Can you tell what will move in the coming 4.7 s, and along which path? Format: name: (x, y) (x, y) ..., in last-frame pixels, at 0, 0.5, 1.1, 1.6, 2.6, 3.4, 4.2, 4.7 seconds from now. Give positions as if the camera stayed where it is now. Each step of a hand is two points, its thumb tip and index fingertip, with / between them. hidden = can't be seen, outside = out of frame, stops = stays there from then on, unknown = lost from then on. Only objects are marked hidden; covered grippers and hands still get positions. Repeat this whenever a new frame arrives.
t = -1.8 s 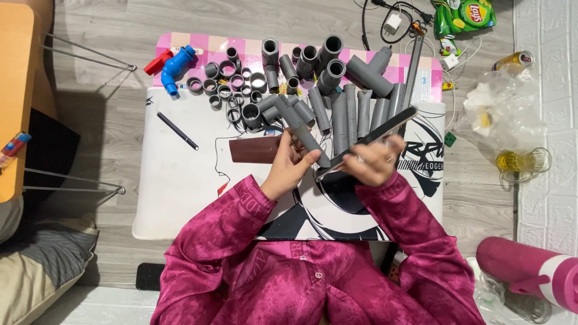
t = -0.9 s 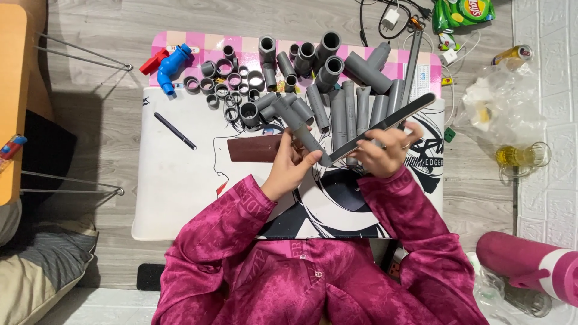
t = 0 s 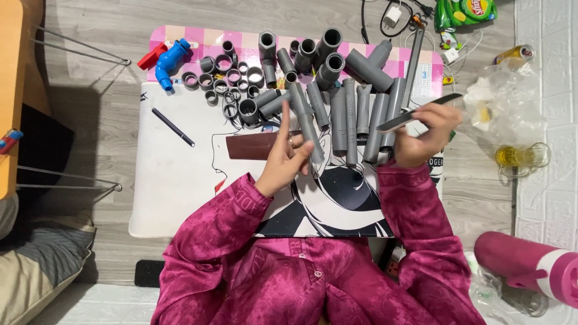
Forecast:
gray PVC pipe piece with rounded end: (305, 122) (294, 121) (293, 123) (292, 125) (292, 127) (290, 122) (283, 131) (285, 135)
long black nail file: (420, 112) (394, 116) (382, 118) (379, 118) (376, 119) (365, 119) (331, 157) (325, 152)
left hand: (309, 140)/(286, 103) (322, 161)/(320, 131) (325, 162)/(314, 139) (321, 162)/(313, 144) (321, 165)/(314, 144) (315, 160)/(310, 152) (302, 148)/(314, 136) (313, 160)/(321, 150)
right hand: (390, 126)/(412, 111) (361, 133)/(381, 118) (350, 137)/(368, 123) (348, 138)/(366, 123) (346, 136)/(362, 123) (364, 115)/(355, 120) (336, 156)/(330, 158) (328, 153)/(324, 155)

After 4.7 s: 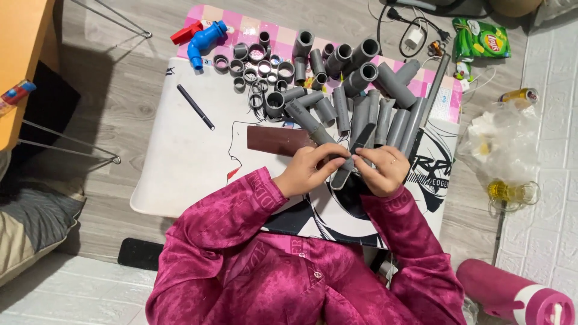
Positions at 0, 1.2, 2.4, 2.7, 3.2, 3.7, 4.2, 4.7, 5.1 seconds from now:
gray PVC pipe piece with rounded end: (318, 133) (314, 129) (315, 131) (318, 131) (317, 130) (319, 132) (316, 128) (302, 120) (273, 97)
long black nail file: (353, 156) (376, 149) (361, 150) (361, 154) (358, 155) (368, 151) (359, 155) (368, 152) (361, 160)
left hand: (341, 162)/(351, 154) (348, 167)/(340, 152) (334, 150)/(344, 145) (336, 151)/(346, 144) (332, 153)/(344, 150) (334, 154)/(344, 152) (333, 148)/(344, 144) (336, 162)/(329, 144) (312, 137)/(301, 128)
right hand: (356, 157)/(351, 159) (385, 139)/(378, 145) (352, 153)/(351, 150) (354, 153)/(355, 152) (356, 155)/(357, 151) (365, 151)/(367, 148) (358, 157)/(358, 151) (367, 152)/(369, 144) (353, 165)/(360, 152)

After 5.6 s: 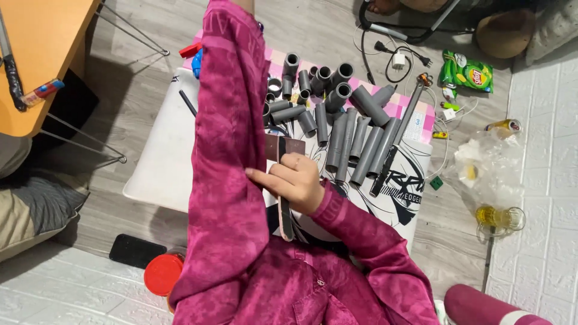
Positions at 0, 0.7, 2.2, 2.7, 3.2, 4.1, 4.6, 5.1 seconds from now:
gray PVC pipe piece with rounded end: (253, 110) (244, 116) (266, 106) (259, 102) (263, 96) (271, 97) hidden hidden
long black nail file: (284, 190) (354, 197) (415, 144) (454, 150) (456, 141) (460, 130) (459, 128) (459, 116)
left hand: (225, 32)/(236, 31) (270, 164)/(268, 155) (290, 115)/(295, 111) (293, 115)/(286, 109) (290, 107)/(285, 112) (292, 107)/(292, 106) (198, 124)/(215, 123) (163, 157)/(160, 159)
right hand: (261, 180)/(247, 170) (337, 204)/(335, 180) (414, 150)/(412, 140) (472, 150)/(463, 145) (467, 139)/(465, 130) (468, 140)/(464, 131) (457, 128)/(460, 117) (456, 117)/(455, 111)

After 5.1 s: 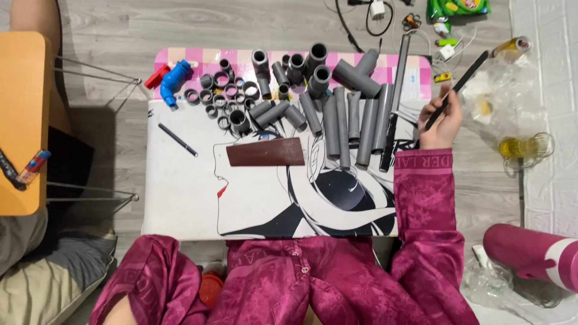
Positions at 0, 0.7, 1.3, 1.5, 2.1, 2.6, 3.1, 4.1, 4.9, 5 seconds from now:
gray PVC pipe piece with rounded end: hidden (308, 126) (155, 151) (158, 150) (270, 107) (292, 130) (296, 133) (302, 135) (281, 129) (277, 127)
long black nail file: (457, 90) (415, 111) (442, 91) (435, 92) (354, 147) (328, 162) (359, 145) (350, 151) (358, 143) (359, 142)
left hand: (169, 213)/(166, 218) (310, 153)/(290, 101) (158, 171)/(153, 172) (160, 169)/(157, 173) (278, 130)/(279, 105) (292, 149)/(305, 126) (297, 149)/(306, 125) (303, 158)/(298, 117) (283, 146)/(280, 116) (284, 144)/(278, 111)
right hand: (454, 92)/(452, 86) (407, 121)/(408, 114) (442, 115)/(442, 105) (438, 111)/(439, 103) (363, 135)/(370, 128) (337, 160)/(340, 152) (380, 135)/(428, 128) (359, 145)/(361, 132) (368, 140)/(373, 134) (370, 140)/(375, 133)

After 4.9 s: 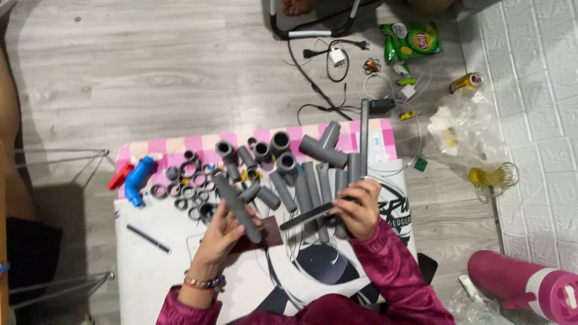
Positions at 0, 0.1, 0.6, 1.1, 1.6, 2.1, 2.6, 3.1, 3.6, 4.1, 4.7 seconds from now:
gray PVC pipe piece with rounded end: (238, 208) (234, 205) (234, 209) (189, 248) (119, 218) (119, 225) (114, 229) (210, 227) (244, 228) (249, 228) (250, 231)
long black nail file: (318, 212) (319, 210) (324, 202) (335, 193) (425, 123) (411, 132) (416, 135) (305, 237) (298, 238) (287, 243) (299, 234)
pink checkered lap table with printed mat: (264, 226) (264, 226) (264, 226) (264, 226) (270, 211) (268, 216) (267, 221) (249, 254) stops
left hand: (242, 226)/(235, 192) (243, 224)/(233, 185) (242, 227)/(235, 189) (209, 262)/(213, 239) (133, 221)/(122, 228) (133, 231)/(121, 235) (131, 235)/(112, 236) (206, 228)/(219, 208) (256, 241)/(243, 201) (269, 242)/(242, 207) (275, 247)/(241, 210)
right hand: (328, 208)/(331, 200) (330, 206)/(333, 200) (335, 199)/(340, 191) (346, 187)/(347, 185) (427, 142)/(429, 145) (415, 148)/(416, 151) (418, 154)/(421, 156) (321, 227)/(316, 224) (301, 235)/(302, 226) (293, 239)/(294, 231) (304, 231)/(305, 220)

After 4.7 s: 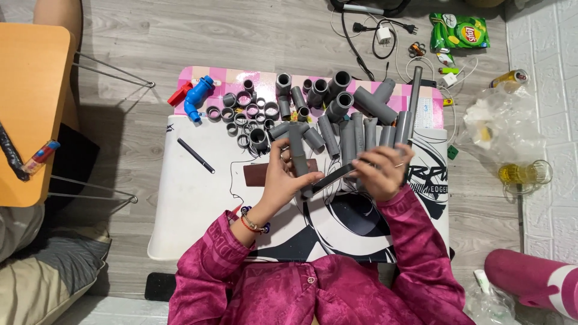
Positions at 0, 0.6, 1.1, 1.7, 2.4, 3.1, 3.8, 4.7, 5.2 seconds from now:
gray PVC pipe piece with rounded end: (300, 160) (300, 161) (301, 150) (298, 142) (286, 143) (289, 143) (287, 147) (296, 153) (301, 155)
long black nail file: (343, 172) (343, 170) (341, 185) (348, 175) (348, 174) (349, 174) (348, 174) (330, 182) (338, 176)
left hand: (322, 176)/(294, 141) (322, 174)/(298, 144) (296, 148)/(305, 138) (313, 165)/(318, 147) (324, 177)/(300, 139) (321, 174)/(303, 155) (322, 178)/(302, 156) (310, 170)/(267, 130) (315, 171)/(256, 128)
right hand: (350, 168)/(351, 160) (362, 158)/(362, 155) (358, 173)/(354, 168) (360, 173)/(358, 166) (360, 174)/(358, 167) (359, 174)/(358, 167) (360, 174)/(357, 167) (342, 172)/(343, 169) (348, 161)/(351, 155)

